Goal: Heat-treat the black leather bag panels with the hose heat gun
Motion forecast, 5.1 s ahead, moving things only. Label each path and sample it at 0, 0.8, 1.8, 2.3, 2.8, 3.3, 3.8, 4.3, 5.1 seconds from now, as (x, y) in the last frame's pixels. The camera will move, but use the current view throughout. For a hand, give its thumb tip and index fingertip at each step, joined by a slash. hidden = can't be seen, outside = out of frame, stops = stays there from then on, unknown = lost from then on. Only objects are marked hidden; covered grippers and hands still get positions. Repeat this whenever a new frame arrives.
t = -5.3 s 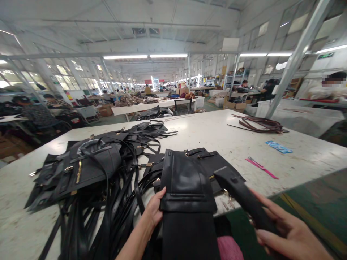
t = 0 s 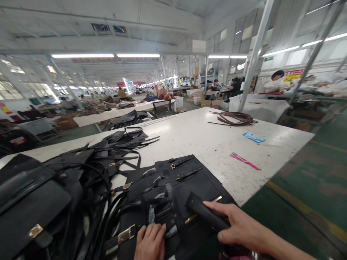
black hose heat gun: (211, 217) (208, 232) (184, 237) (192, 226) (204, 188) (205, 168) (207, 168) (212, 166) (243, 202)
black leather bag panel with gold clasp: (168, 215) hidden (165, 234) (159, 236) (165, 225) (166, 208) stops
right hand: (224, 238)/(201, 203) (223, 259)/(199, 219) (198, 259)/(176, 232) (200, 243)/(187, 209) (203, 199)/(197, 177) (202, 169)/(202, 170) (205, 167)/(203, 169) (209, 167)/(207, 161) (249, 214)/(236, 188)

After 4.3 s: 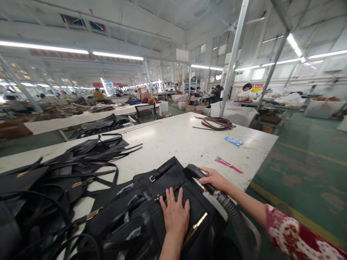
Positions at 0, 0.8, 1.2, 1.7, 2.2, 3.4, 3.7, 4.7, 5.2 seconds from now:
black hose heat gun: (201, 178) (234, 217) (230, 214) (182, 176) outside outside outside (270, 252) (271, 239)
black leather bag panel with gold clasp: (149, 230) (149, 230) (149, 230) (149, 230) (149, 230) outside (147, 258) outside outside
left hand: (187, 201)/(181, 188) (204, 216)/(198, 195) (206, 222)/(197, 198) (216, 231)/(203, 207) outside outside outside (127, 192)/(126, 191) (179, 244)/(180, 217)
right hand: (198, 179)/(195, 172) (242, 230)/(226, 200) (235, 225)/(221, 201) (178, 175)/(177, 174) outside/(204, 244) outside outside/(256, 251) unknown

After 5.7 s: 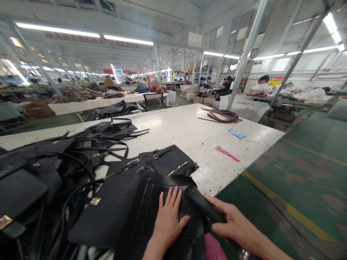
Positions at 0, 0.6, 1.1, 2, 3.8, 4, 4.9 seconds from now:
black hose heat gun: (208, 209) (208, 178) (180, 183) (154, 174) outside (167, 235) (164, 243)
left hand: (187, 216)/(183, 191) (189, 209)/(180, 186) (189, 210)/(181, 188) (168, 209)/(169, 197) outside/(163, 240) outside/(128, 247) (133, 239)/(135, 242)
right hand: (218, 229)/(203, 195) (208, 188)/(206, 169) (183, 193)/(179, 172) (151, 174)/(149, 172) outside/(135, 234) outside/(165, 220) unknown

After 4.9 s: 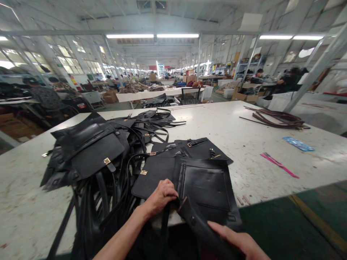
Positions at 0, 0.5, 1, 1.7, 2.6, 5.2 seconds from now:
black hose heat gun: (209, 211) (207, 213) (201, 219) (279, 223) hidden (196, 175)
left hand: (178, 199)/(179, 202) (175, 203)/(177, 205) (174, 201)/(174, 206) (230, 244)/(232, 244) (232, 225)/(230, 229) unknown

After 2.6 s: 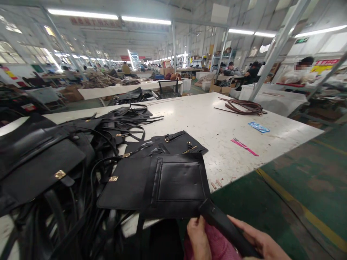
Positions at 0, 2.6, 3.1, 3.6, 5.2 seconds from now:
black hose heat gun: hidden (169, 173) (174, 151) (247, 171) (233, 205)
black leather bag panel with gold clasp: (156, 185) hidden hidden (117, 174) (175, 187)

